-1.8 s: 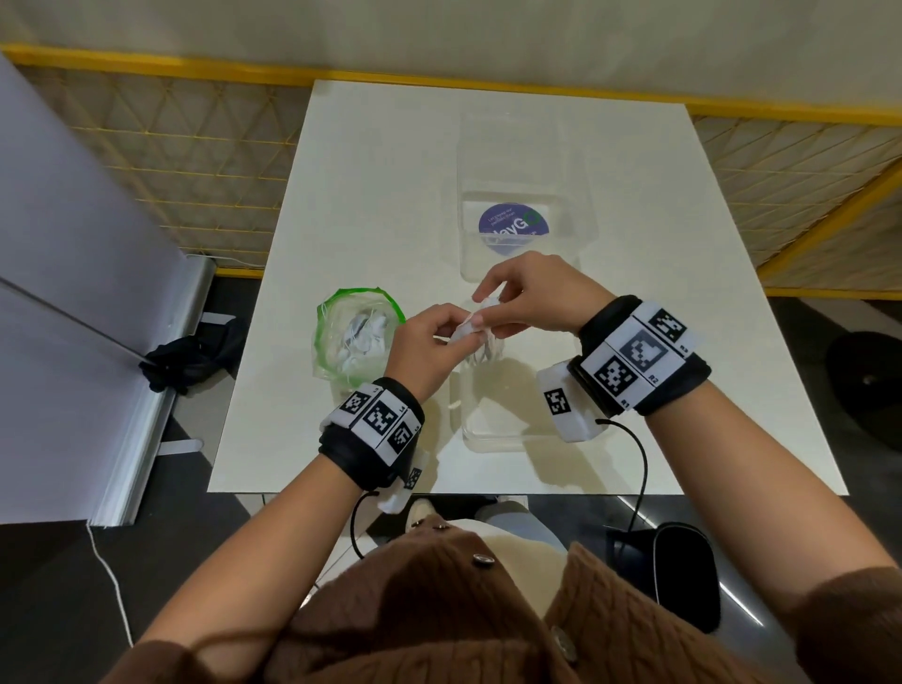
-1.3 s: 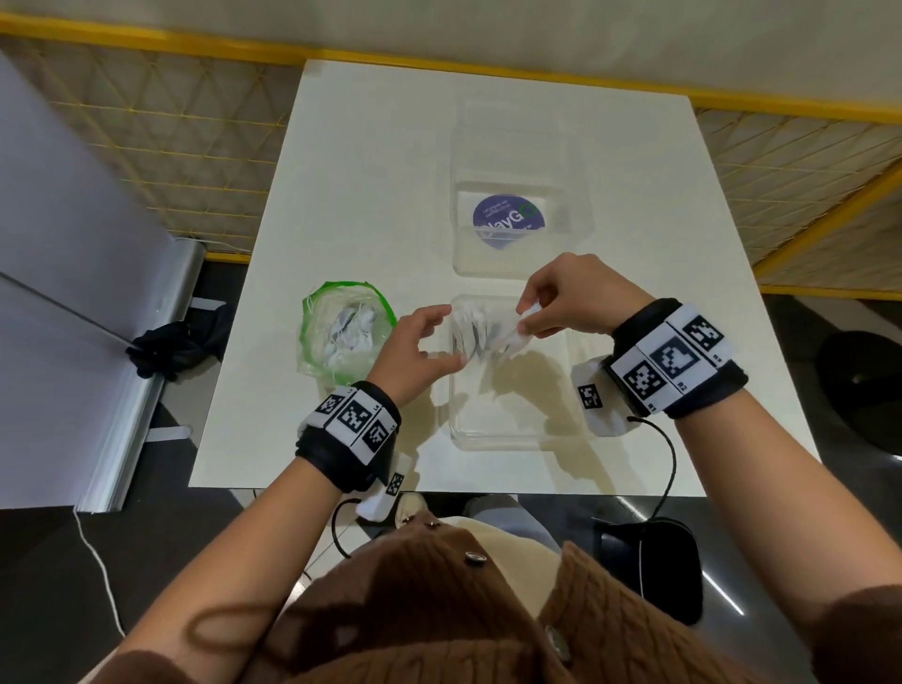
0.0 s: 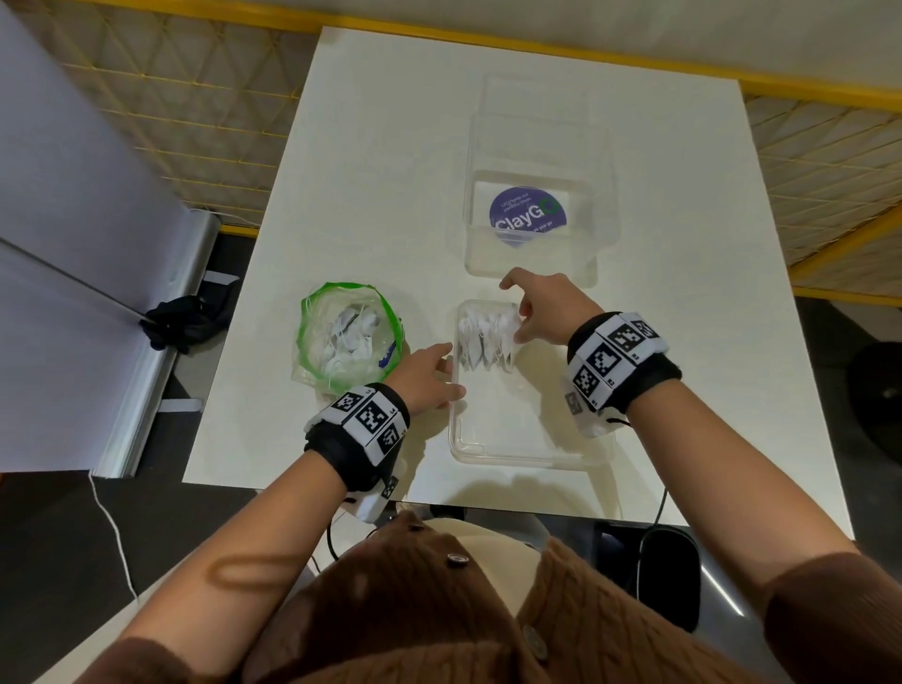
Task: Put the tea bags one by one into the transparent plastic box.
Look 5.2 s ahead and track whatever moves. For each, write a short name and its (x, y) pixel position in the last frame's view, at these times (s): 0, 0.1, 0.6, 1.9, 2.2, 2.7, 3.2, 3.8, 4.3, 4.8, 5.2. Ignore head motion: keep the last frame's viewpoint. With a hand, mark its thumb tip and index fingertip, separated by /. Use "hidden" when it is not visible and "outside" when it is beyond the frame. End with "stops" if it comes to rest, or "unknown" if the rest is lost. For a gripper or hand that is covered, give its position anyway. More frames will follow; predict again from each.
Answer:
clear plastic bag with green rim: (348, 337) (348, 337) (348, 337) (338, 356) (344, 363) (347, 361) (343, 372) (343, 381) (337, 388) (325, 406) (328, 407)
bunch of white tea bags: (352, 333) (352, 333) (352, 333) (352, 333) (348, 350) (352, 347) (355, 348) (349, 338) (347, 323) (347, 319) (357, 312)
left hand: (463, 391)/(449, 344) (463, 391)/(449, 345) (464, 390)/(455, 348) (326, 363)/(325, 318) (324, 371)/(327, 327) (336, 368)/(336, 320) (336, 369)/(332, 323) (336, 372)/(336, 328) (340, 361)/(343, 333) (339, 340)/(332, 327) (339, 355)/(328, 333)
right hand: (515, 339)/(504, 289) (516, 346)/(510, 291) (518, 345)/(517, 303) (376, 358)/(360, 349) (361, 348)/(358, 322) (354, 343)/(356, 315) (372, 344)/(361, 335) (350, 339)/(348, 322) (355, 323)/(356, 308) (343, 350)/(332, 308) (356, 329)/(350, 318)

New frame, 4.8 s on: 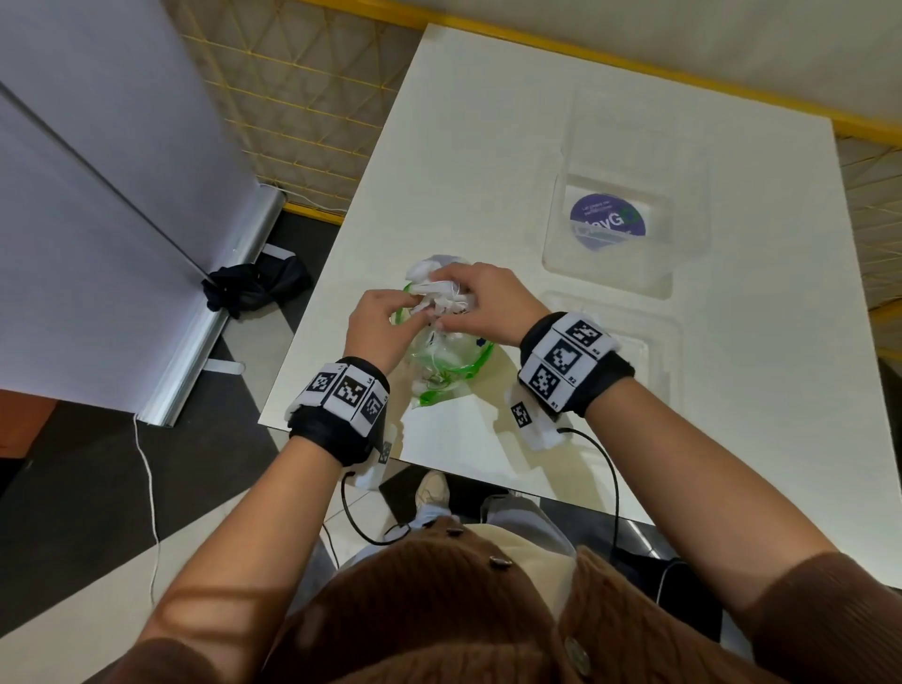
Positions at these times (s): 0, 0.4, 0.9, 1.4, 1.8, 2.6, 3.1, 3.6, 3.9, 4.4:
bunch of white tea bags: (438, 290) (449, 286) (471, 268) (449, 287) (455, 287) (441, 233) (448, 173) (480, 189) (478, 195) (505, 164)
left hand: (430, 309)/(422, 296) (427, 323)/(417, 302) (399, 276)/(407, 256) (472, 325)/(435, 271) (441, 320)/(431, 295) (458, 323)/(431, 273) (479, 257)/(461, 231) (478, 283)/(463, 215) (489, 306)/(458, 215) (461, 294)/(474, 254)
right hand: (437, 317)/(429, 277) (455, 298)/(449, 288) (474, 273)/(472, 264) (451, 290)/(457, 277) (467, 303)/(471, 285) (449, 247)/(453, 231) (460, 186)/(467, 166) (498, 193)/(507, 174) (494, 191)/(505, 179) (519, 179)/(536, 157)

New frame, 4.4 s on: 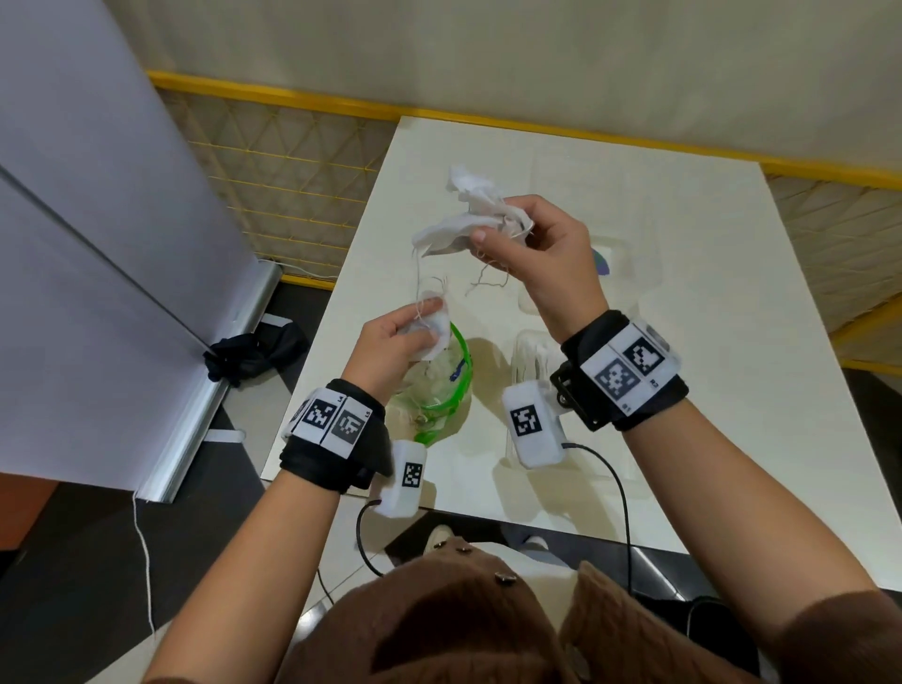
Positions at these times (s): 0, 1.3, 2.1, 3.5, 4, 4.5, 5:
bunch of white tea bags: (465, 226) (429, 281) (430, 307) (440, 317) (434, 323) (444, 308) (474, 316)
white tea bag: hidden hidden hidden (484, 293) (491, 295) (501, 321) (505, 321)
left hand: (440, 337)/(449, 301) (453, 277)/(466, 272) (464, 314)/(466, 306) (473, 324)/(471, 301) (449, 308)/(453, 293) (464, 306)/(441, 269) (460, 302)/(467, 278)
right hand: (475, 236)/(486, 218) (454, 317)/(441, 314) (446, 297)/(431, 286) (477, 293)/(468, 282) (501, 280)/(483, 276) (497, 299)/(483, 275) (497, 296)/(497, 267)

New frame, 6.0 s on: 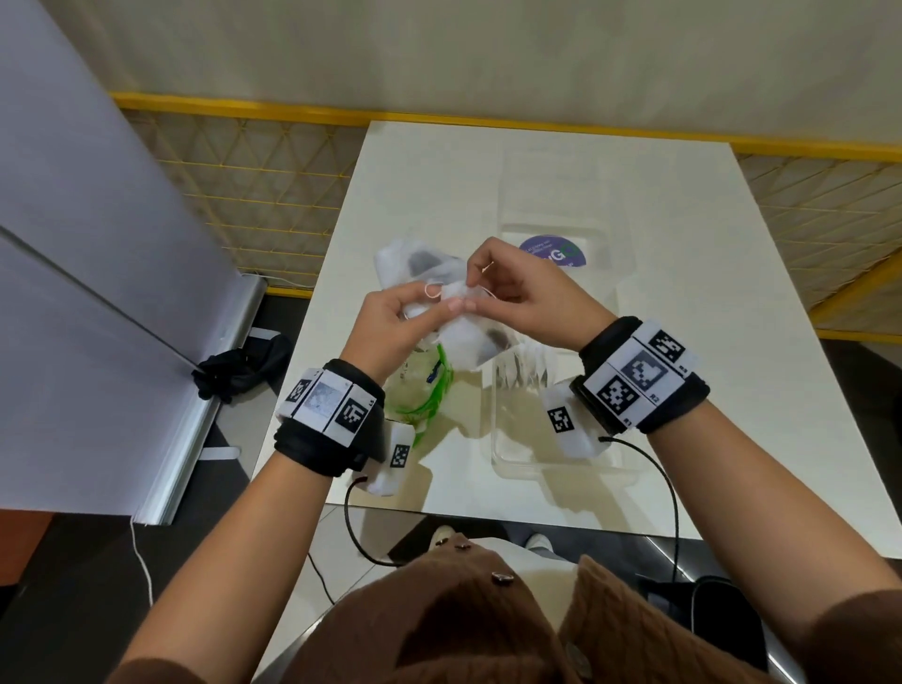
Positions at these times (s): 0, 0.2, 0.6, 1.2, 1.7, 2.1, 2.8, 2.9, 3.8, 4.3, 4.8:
bunch of white tea bags: (423, 278) (412, 267) (409, 248) (417, 252) (420, 251) (424, 255) (411, 259) (409, 256) (446, 287) (475, 313) (505, 345)
white tea bag: (469, 333) (461, 315) (464, 305) (472, 311) (478, 314) (476, 324) (470, 315) (463, 315) (487, 289) (555, 299) (541, 300)
left hand: (457, 302)/(454, 300) (450, 290)/(442, 287) (454, 279)/(438, 275) (464, 289)/(445, 285) (466, 289)/(447, 282) (474, 294)/(463, 286) (451, 287)/(448, 281) (450, 285)/(445, 278) (483, 308)/(485, 295) (503, 321)/(504, 316) (516, 318)/(529, 340)
right hand: (456, 303)/(472, 287) (471, 328)/(460, 323) (471, 330)/(446, 315) (480, 324)/(470, 314) (471, 293)/(477, 269) (448, 281)/(460, 286) (458, 333)/(455, 334) (478, 324)/(458, 321) (518, 269)/(496, 260) (578, 286)/(566, 277) (577, 288)/(563, 277)

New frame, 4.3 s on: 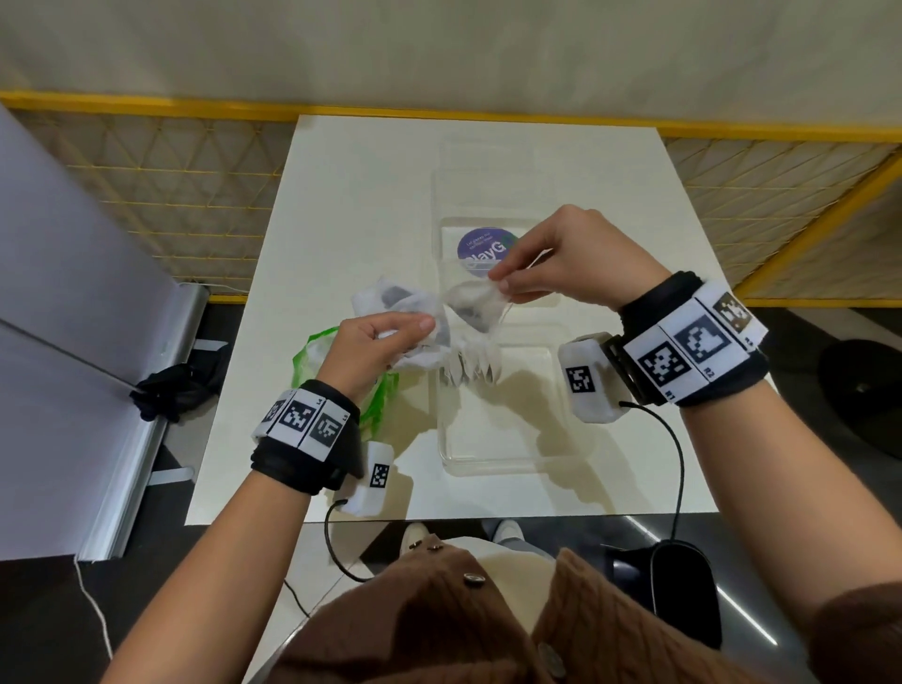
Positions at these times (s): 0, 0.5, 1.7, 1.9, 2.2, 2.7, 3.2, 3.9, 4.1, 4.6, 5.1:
bunch of white tea bags: (403, 317) (437, 347) (348, 329) (349, 327) (344, 326) (366, 328) (362, 330) (341, 324) (331, 319) (312, 319) (359, 336)
white tea bag: (475, 300) (463, 301) (487, 354) (488, 355) (489, 357) (489, 357) hidden hidden hidden hidden hidden
white tea bag: hidden hidden hidden hidden hidden hidden hidden (416, 312) (443, 309) (471, 315) (415, 322)
left hand: (433, 323)/(433, 318) (447, 319)/(460, 341) (366, 327)/(375, 332) (368, 325)/(377, 330) (365, 322)/(371, 325) (385, 326)/(348, 273) (372, 333)/(355, 287) (350, 321)/(340, 299) (346, 326)/(306, 269) (331, 339)/(301, 295) (365, 350)/(377, 332)
right hand: (501, 284)/(489, 275) (499, 286)/(485, 276) (498, 324)/(493, 320) (502, 321)/(495, 322) (500, 340)/(491, 312) (480, 285)/(482, 276) (380, 303)/(385, 301) (411, 288)/(387, 257) (439, 278)/(419, 270) (444, 303)/(446, 298) (387, 292)/(398, 310)

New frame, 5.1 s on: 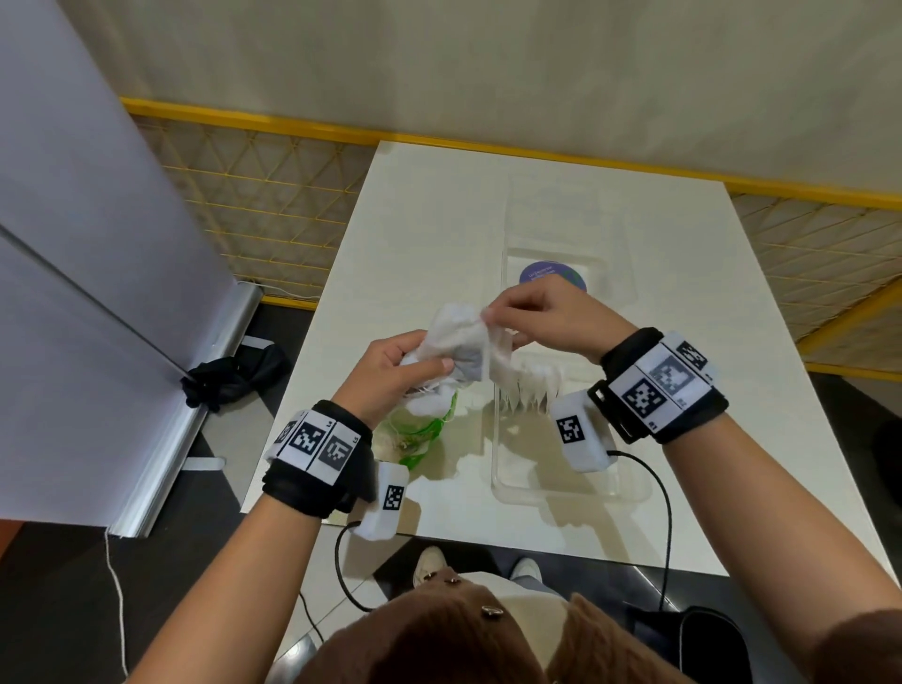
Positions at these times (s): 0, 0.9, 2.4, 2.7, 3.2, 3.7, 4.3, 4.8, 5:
bunch of white tea bags: (444, 353) (414, 348) (462, 290) (460, 293) (467, 309) (463, 292) (461, 285) (477, 282) (469, 278)
white tea bag: (499, 346) (518, 309) (501, 324) (513, 326) (517, 332) (504, 327) (498, 319) (506, 333) (504, 334)
left hand: (450, 366)/(460, 350) (430, 343)/(425, 329) (491, 305)/(491, 293) (492, 301)/(490, 290) (498, 299)/(497, 309) (497, 291)/(491, 298) (497, 300)/(486, 298) (510, 308)/(491, 303) (506, 304)/(485, 302)
right hand: (478, 314)/(482, 332) (519, 293)/(517, 291) (506, 349)/(477, 332) (520, 350)/(493, 343) (513, 368)/(489, 348) (513, 344)/(496, 324) (517, 327)/(515, 307) (478, 346)/(492, 360) (477, 356)/(504, 370)

